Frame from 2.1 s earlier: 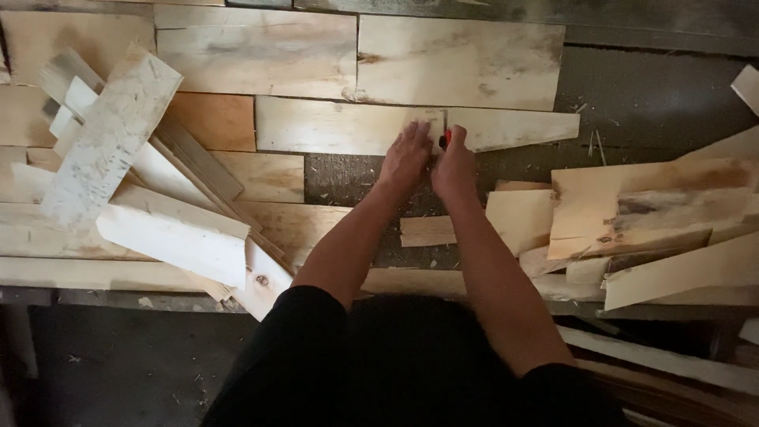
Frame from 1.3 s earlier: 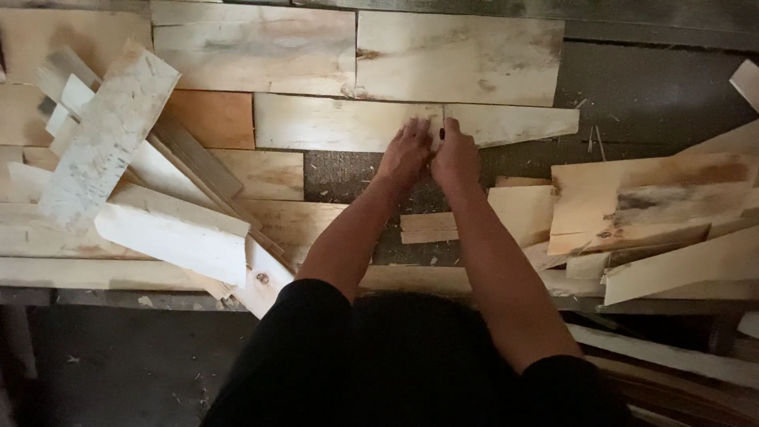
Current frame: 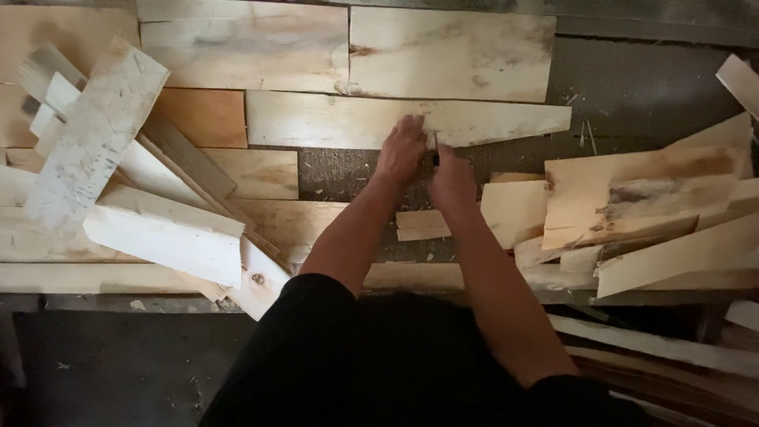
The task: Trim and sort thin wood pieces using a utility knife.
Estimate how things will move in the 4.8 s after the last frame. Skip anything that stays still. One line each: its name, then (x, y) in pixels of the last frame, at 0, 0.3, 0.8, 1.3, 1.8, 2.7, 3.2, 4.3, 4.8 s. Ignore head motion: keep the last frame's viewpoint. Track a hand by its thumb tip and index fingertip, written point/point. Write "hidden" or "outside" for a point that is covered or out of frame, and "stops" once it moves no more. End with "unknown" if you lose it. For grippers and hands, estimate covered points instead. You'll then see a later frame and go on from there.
red utility knife: (435, 155) (437, 166) (435, 177) (447, 136) (441, 129) (436, 131) (438, 138) (432, 148) (433, 169)
left hand: (419, 150)/(420, 138) (422, 149)/(421, 136) (424, 142)/(420, 135) (420, 151)/(419, 136) (425, 148)/(424, 133) (431, 164)/(429, 129) (429, 155)/(424, 134) (424, 150)/(420, 125) (420, 146)/(418, 125)
right hand: (439, 170)/(441, 145) (440, 181)/(446, 154) (439, 192)/(441, 163) (444, 145)/(452, 123) (442, 139)/(447, 114) (436, 144)/(444, 121) (441, 153)/(443, 128) (436, 163)/(439, 138) (434, 188)/(439, 158)

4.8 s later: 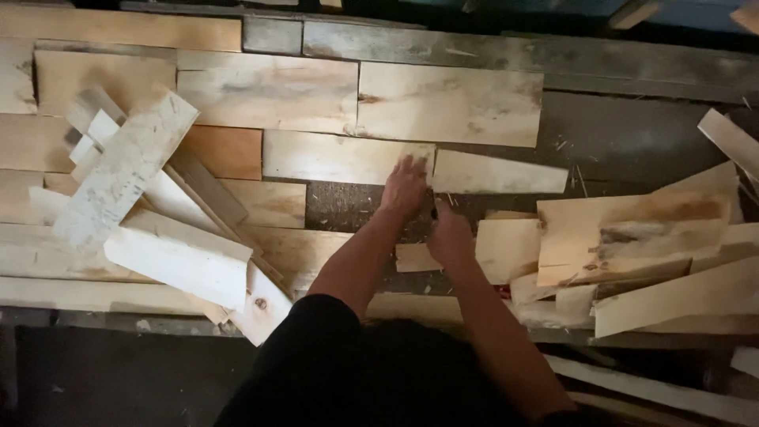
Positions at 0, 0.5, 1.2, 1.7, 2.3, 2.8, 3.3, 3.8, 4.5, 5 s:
red utility knife: (434, 211) (466, 205) (496, 176) (466, 157) (449, 146) (450, 145) (448, 147) (450, 147) stops
tapered pale wood offcut: (498, 174) (498, 174) (514, 178) (528, 178) stops
left hand: (422, 190)/(421, 171) (416, 185)/(418, 171) (344, 191)/(329, 163) (297, 178)/(264, 155) (300, 181)/(265, 155) (302, 183)/(266, 158) (301, 183)/(269, 159) (302, 184)/(274, 161) (301, 187)/(268, 157) (301, 188)/(258, 155)
right hand: (435, 228)/(439, 201) (458, 219)/(468, 200) (508, 191)/(495, 164) (446, 167)/(465, 153) (430, 154)/(452, 143) (426, 156)/(448, 145) (428, 156)/(445, 147) (432, 157)/(447, 148) stops

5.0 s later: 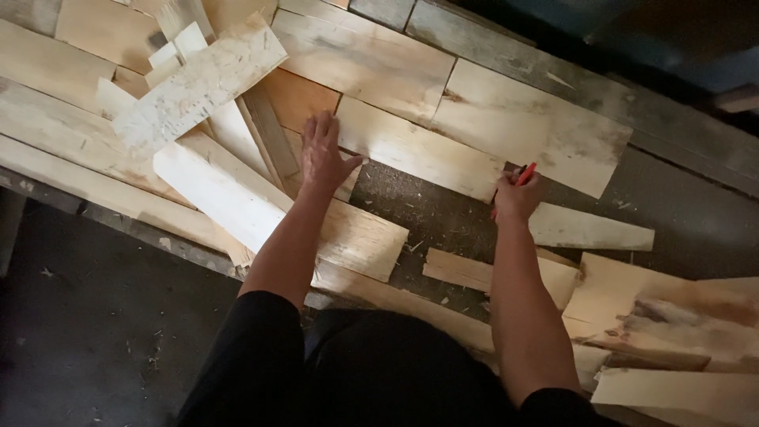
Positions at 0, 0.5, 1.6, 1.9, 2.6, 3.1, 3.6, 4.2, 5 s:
red utility knife: (525, 174) (519, 173) (518, 170) (516, 171) (526, 305) (519, 353) (641, 342) outside hidden
pale rectangular wood plank: (420, 149) (417, 148) (416, 147) (415, 147) (407, 126) stops
left hand: (364, 163)/(334, 116) (364, 161)/(333, 117) (367, 157)/(334, 116) (367, 156)/(335, 116) (370, 137)/(328, 104) (375, 158)/(342, 137) (428, 319)/(426, 303) (474, 332)/(478, 312) (483, 330)/(483, 306)
right hand: (503, 176)/(519, 171) (504, 173)/(523, 173) (499, 176)/(516, 172) (497, 175)/(520, 172) (510, 295)/(521, 299) (505, 345)/(516, 345) (626, 333)/(644, 334) outside outside

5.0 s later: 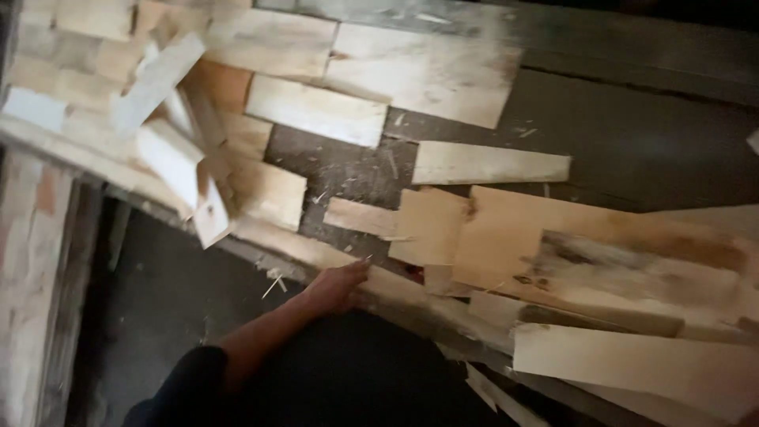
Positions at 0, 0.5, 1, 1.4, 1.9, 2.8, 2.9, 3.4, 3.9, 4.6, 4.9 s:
red utility knife: hidden hidden hidden (349, 287) (337, 182) (315, 241) (315, 238) (328, 219) (357, 203) (324, 220) (330, 213)
long thin wood strip: hidden hidden hidden (290, 221) (203, 210) (184, 192) (169, 189) (170, 213) (200, 225) (228, 202) (248, 197)
small brown wood slat: (362, 212) (362, 212) (362, 212) (362, 212) (362, 212) (362, 212) (334, 214) (341, 201) (361, 188) (341, 192) (342, 187)
squarish light wood piece: (428, 228) (428, 228) (428, 228) (428, 228) (428, 228) (428, 228) (428, 228) (410, 213) (431, 207) (399, 217) (400, 205)
left hand: (359, 295)/(365, 272) (354, 310)/(356, 288) (340, 281)/(341, 273) (272, 245)/(286, 236) (230, 224)/(233, 219) (204, 201)/(208, 193) (190, 198)/(195, 191) (188, 208)/(193, 202) (217, 219)/(224, 213) (240, 207)/(247, 200) (260, 200)/(265, 194)

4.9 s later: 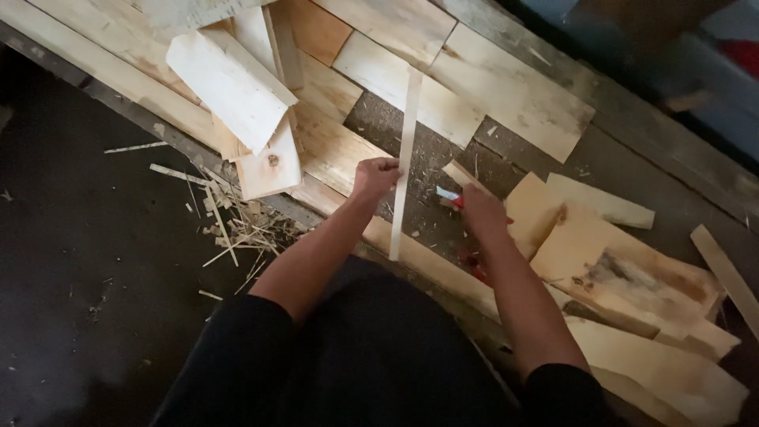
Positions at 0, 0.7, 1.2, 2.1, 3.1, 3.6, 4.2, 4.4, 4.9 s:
red utility knife: (455, 200) (451, 204) (449, 210) (424, 120) (420, 106) stops
long thin wood strip: (404, 165) (419, 161) (419, 160) (417, 168) (419, 161) stops
small brown wood slat: (466, 179) (493, 170) stops
left hand: (400, 170)/(400, 164) (416, 164)/(414, 159) (413, 163)/(413, 158) (417, 180)/(414, 123) stops
right hand: (460, 201)/(470, 195) (440, 210)/(452, 199) (434, 215)/(447, 211) (421, 134)/(429, 110) (421, 114)/(427, 98) (421, 115)/(427, 96) (421, 112)/(426, 92) (423, 115)/(426, 95) (423, 120)/(427, 97)

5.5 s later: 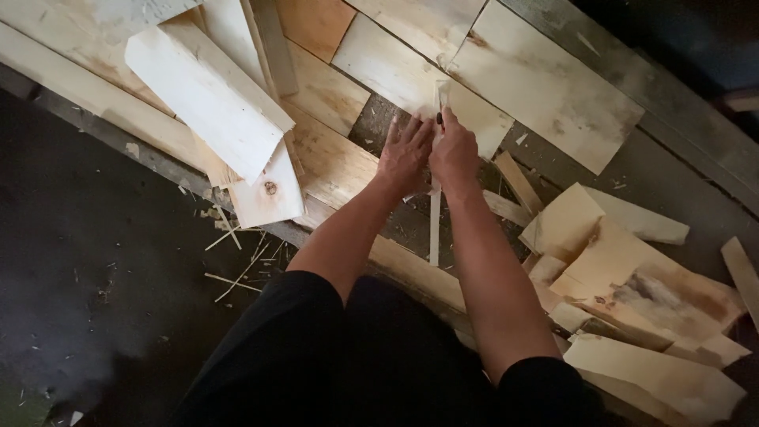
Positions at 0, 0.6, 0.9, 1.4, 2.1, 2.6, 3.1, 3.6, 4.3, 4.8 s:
red utility knife: (440, 117) (442, 126) (439, 133) (440, 139) (440, 145) (441, 153) (441, 158) (444, 169) (441, 178) (443, 187)
right hand: (441, 137)/(448, 106) (444, 153)/(450, 117) (443, 155)/(448, 121) (449, 160)/(451, 130) (446, 165)/(449, 135) (441, 179)/(450, 141) (433, 189)/(450, 147) (449, 189)/(451, 157) (447, 199)/(449, 170) (448, 208)/(450, 177)

